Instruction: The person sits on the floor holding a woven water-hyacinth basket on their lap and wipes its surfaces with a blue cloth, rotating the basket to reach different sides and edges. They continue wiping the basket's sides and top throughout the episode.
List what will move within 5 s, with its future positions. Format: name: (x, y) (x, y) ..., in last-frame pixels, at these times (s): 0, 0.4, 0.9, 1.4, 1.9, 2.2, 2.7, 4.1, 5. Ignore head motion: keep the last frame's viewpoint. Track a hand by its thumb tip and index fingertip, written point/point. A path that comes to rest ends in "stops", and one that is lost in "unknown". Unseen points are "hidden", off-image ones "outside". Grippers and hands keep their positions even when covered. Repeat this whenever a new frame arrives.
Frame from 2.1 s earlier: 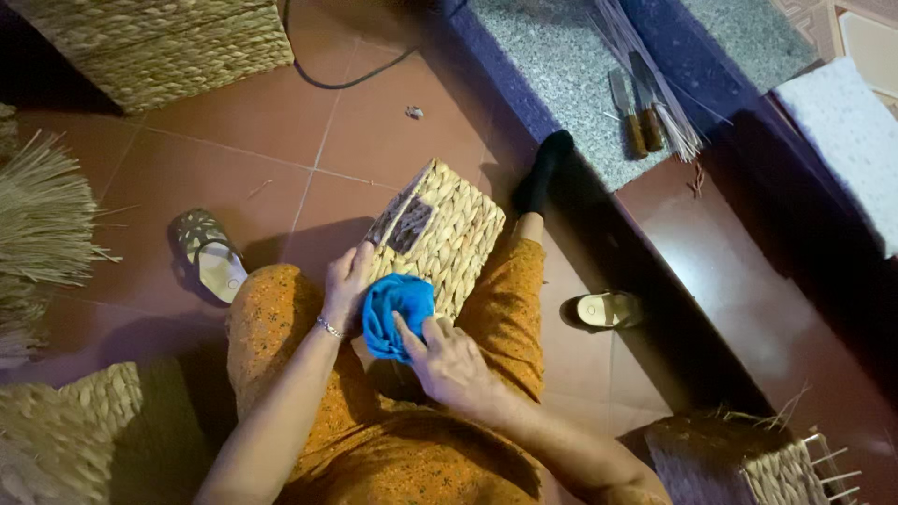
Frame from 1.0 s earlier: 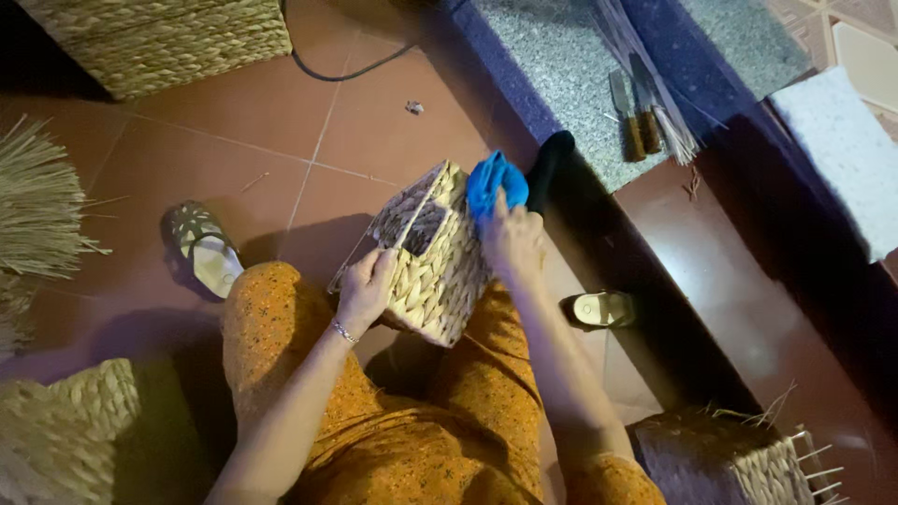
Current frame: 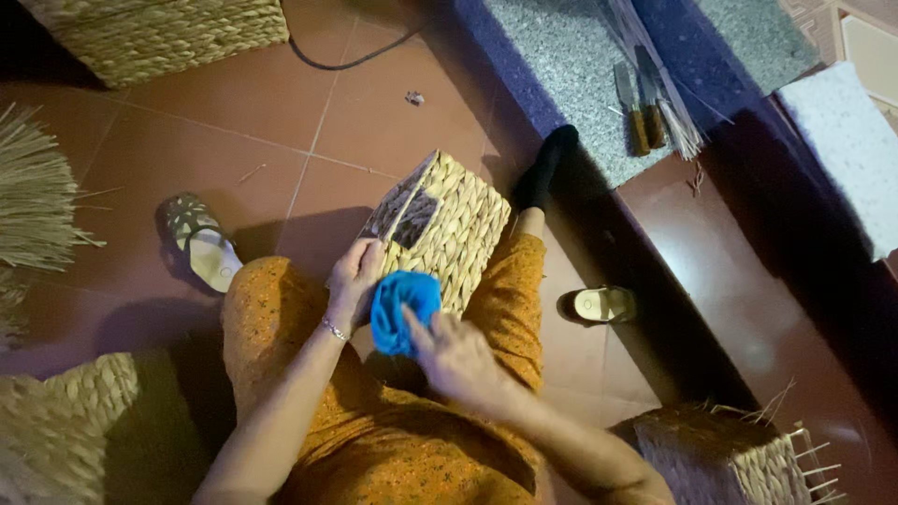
blue cloth: (404, 311) (494, 185) (486, 204) (396, 282) (427, 255) (436, 250) (403, 307) (406, 311) (433, 262)
left hand: (375, 245)/(380, 247) (394, 251)/(392, 253) (382, 246)/(385, 247) (359, 237)/(376, 258) (372, 248)/(378, 256) (373, 243)/(378, 252) (371, 244)/(380, 262) (372, 245)/(387, 269) (365, 240)/(372, 257)
right hand: (426, 340)/(406, 306) (482, 214)/(497, 182) (486, 230)/(492, 199) (421, 307)/(405, 272) (437, 292)/(436, 251) (468, 276)/(448, 241) (427, 334)/(408, 298) (428, 343)/(419, 301) (462, 286)/(448, 253)

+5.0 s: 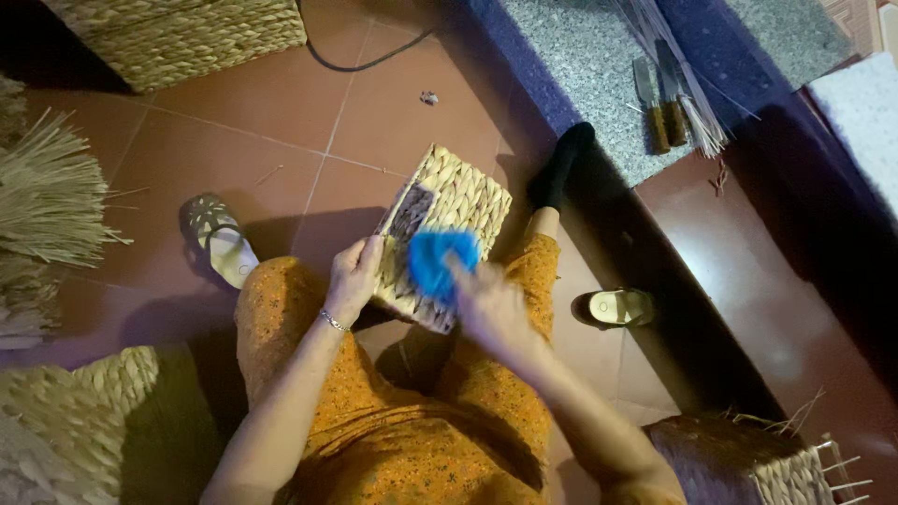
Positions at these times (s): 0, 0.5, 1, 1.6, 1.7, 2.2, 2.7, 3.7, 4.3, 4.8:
small woven basket: (441, 236) (438, 233) (433, 244) (428, 238) (431, 238) (435, 242) (438, 233) (452, 242) (449, 262) (446, 263)
blue cloth: (443, 262) (398, 309) (472, 202) (482, 176) (440, 224) (489, 159) (437, 266) (552, 236) (440, 303) (437, 269)
left hand: (376, 240)/(384, 256) (371, 241)/(381, 251) (387, 246)/(389, 254) (371, 237)/(379, 251) (363, 237)/(370, 256) (387, 245)/(392, 257) (371, 240)/(383, 250) (415, 229)/(413, 237) (378, 285)/(380, 294) (371, 283)/(374, 301)
right hand: (472, 286)/(458, 253) (415, 340)/(406, 302) (467, 236)/(483, 205) (472, 205)/(484, 170) (448, 260)/(449, 227) (481, 182)/(493, 149) (465, 283)/(450, 256) (549, 252)/(546, 246) (460, 330)/(443, 297) (456, 308)/(446, 265)

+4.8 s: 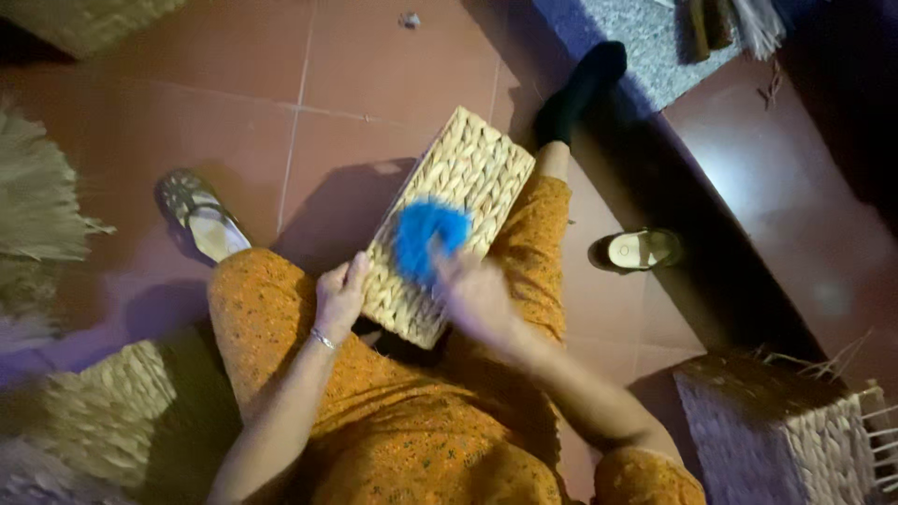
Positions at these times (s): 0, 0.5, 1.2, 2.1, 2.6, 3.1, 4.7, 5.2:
small woven basket: (443, 224) (439, 224) (436, 224) (442, 213) (431, 218) (437, 219) (420, 254) (428, 245)
blue cloth: (429, 238) (535, 132) (522, 132) (409, 274) (507, 149) (478, 156) (472, 204) (490, 185)
left hand: (363, 256)/(371, 272) (366, 252)/(371, 267) (364, 254)/(369, 282) (355, 249)/(359, 274) (354, 246)/(364, 255) (359, 251)/(367, 264) (351, 254)/(366, 260) (356, 254)/(360, 278)
right hand: (455, 278)/(438, 235) (521, 166)/(528, 138) (515, 149)/(523, 123) (451, 298)/(414, 270) (499, 184)/(506, 147) (497, 178)/(492, 148) (502, 180)/(499, 145) (512, 183)/(513, 170)

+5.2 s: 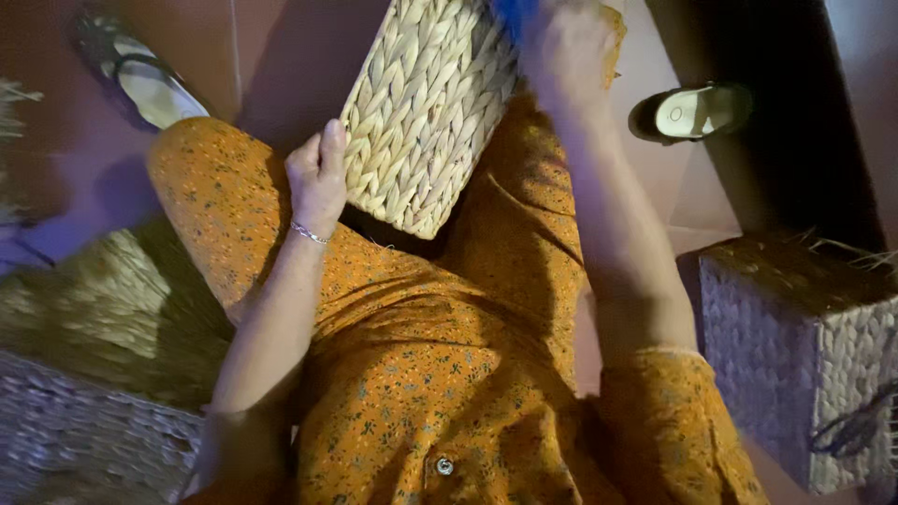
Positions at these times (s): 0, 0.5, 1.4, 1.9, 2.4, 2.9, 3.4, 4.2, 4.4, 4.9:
small woven basket: (428, 109) (444, 83) (454, 88) (466, 85) (473, 62) (448, 96) (456, 105) (487, 89) (527, 3) (481, 51)
blue cloth: (512, 17) (401, 181) outside (423, 92) (408, 146) outside outside (692, 15) (712, 27) (532, 119)
left hand: (335, 123)/(346, 155) (333, 127)/(352, 136) (381, 118)/(392, 134) (368, 114)/(382, 162) (355, 110)/(380, 156) (391, 121)/(396, 160) (400, 131)/(402, 160) (510, 38)/(506, 36) (490, 75)/(495, 55) (405, 84)/(433, 95)
right hand: (544, 14)/outside (444, 196)/(413, 172) outside (472, 108)/(435, 69) (447, 162)/(429, 135) outside (536, 36)/outside (681, 6)/outside (701, 39)/(701, 12) (546, 192)/(531, 141)

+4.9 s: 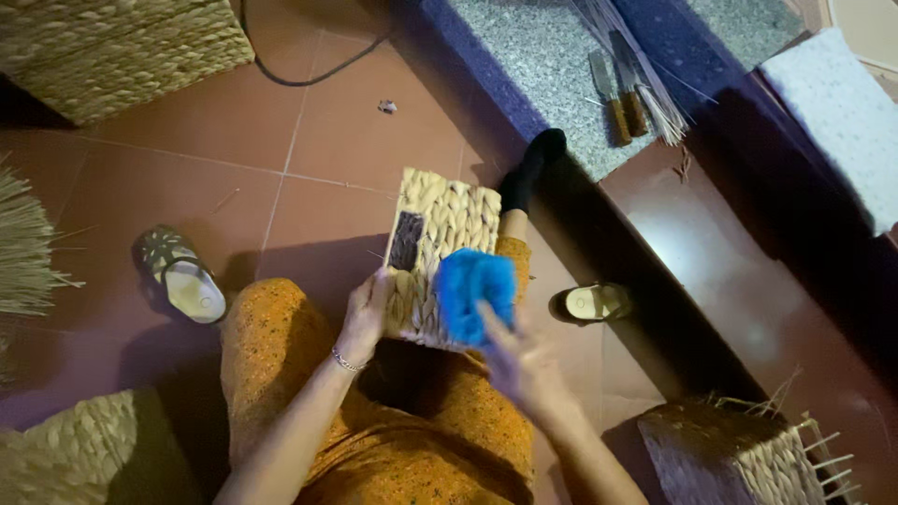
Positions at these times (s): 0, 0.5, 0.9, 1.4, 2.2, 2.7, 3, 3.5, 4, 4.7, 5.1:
small woven basket: (439, 257) (453, 272) (461, 267) (458, 260) (430, 245) (450, 212) (459, 225) (446, 220) (444, 270) (457, 260) (449, 265)
blue cloth: (474, 295) (520, 188) (461, 280) (427, 332) (409, 314) (445, 250) (446, 228) (458, 227) (471, 227) (446, 256) (502, 198)
left hand: (388, 275)/(406, 284) (423, 282)/(434, 292) (414, 274)/(429, 282) (391, 266)/(415, 286) (401, 249)/(415, 264) (456, 188)/(469, 201) (458, 190)/(471, 199) (451, 193)/(466, 196) (389, 271)/(407, 263) (400, 265)/(418, 273) (403, 268)/(419, 267)
right hand: (490, 346)/(475, 309) (508, 231)/(515, 198) (489, 310)/(474, 271) (460, 362)/(431, 325) (434, 350)/(415, 310) (447, 300)/(452, 271) (460, 265)/(466, 235) (441, 344)/(446, 312) (470, 275)/(473, 233) (466, 301)/(457, 260) (504, 235)/(505, 202)

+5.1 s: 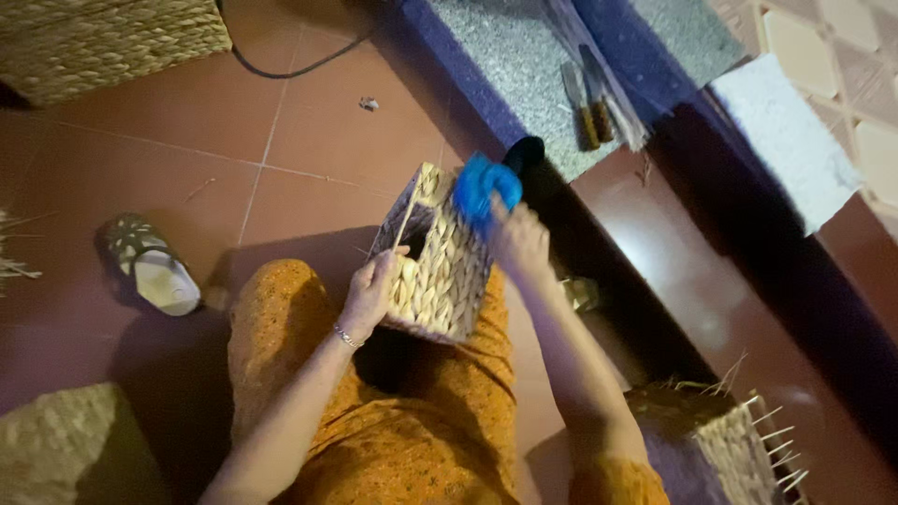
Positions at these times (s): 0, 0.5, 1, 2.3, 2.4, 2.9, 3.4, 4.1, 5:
small woven basket: (435, 255) (431, 238) (426, 248) (423, 257) (427, 240) (420, 255) (429, 256) (426, 257) (298, 258)
blue cloth: (485, 192) (418, 296) (386, 304) (438, 208) (413, 279) (458, 168) (460, 205) (459, 206) (368, 259)
left hand: (390, 258)/(404, 258) (368, 257)/(381, 249) (340, 251)/(383, 251) (375, 249)/(387, 245) (375, 250)/(386, 244) (378, 249)/(391, 245) (392, 247)/(401, 243) (390, 250)/(398, 244) (208, 266)/(224, 277)
right hand: (487, 227)/(489, 195) (455, 319)/(426, 285) (415, 326)/(389, 292) (450, 241)/(443, 215) (440, 300)/(421, 270) (462, 198)/(458, 170) (477, 233)/(465, 206) (471, 236)/(465, 205) (367, 279)/(372, 262)

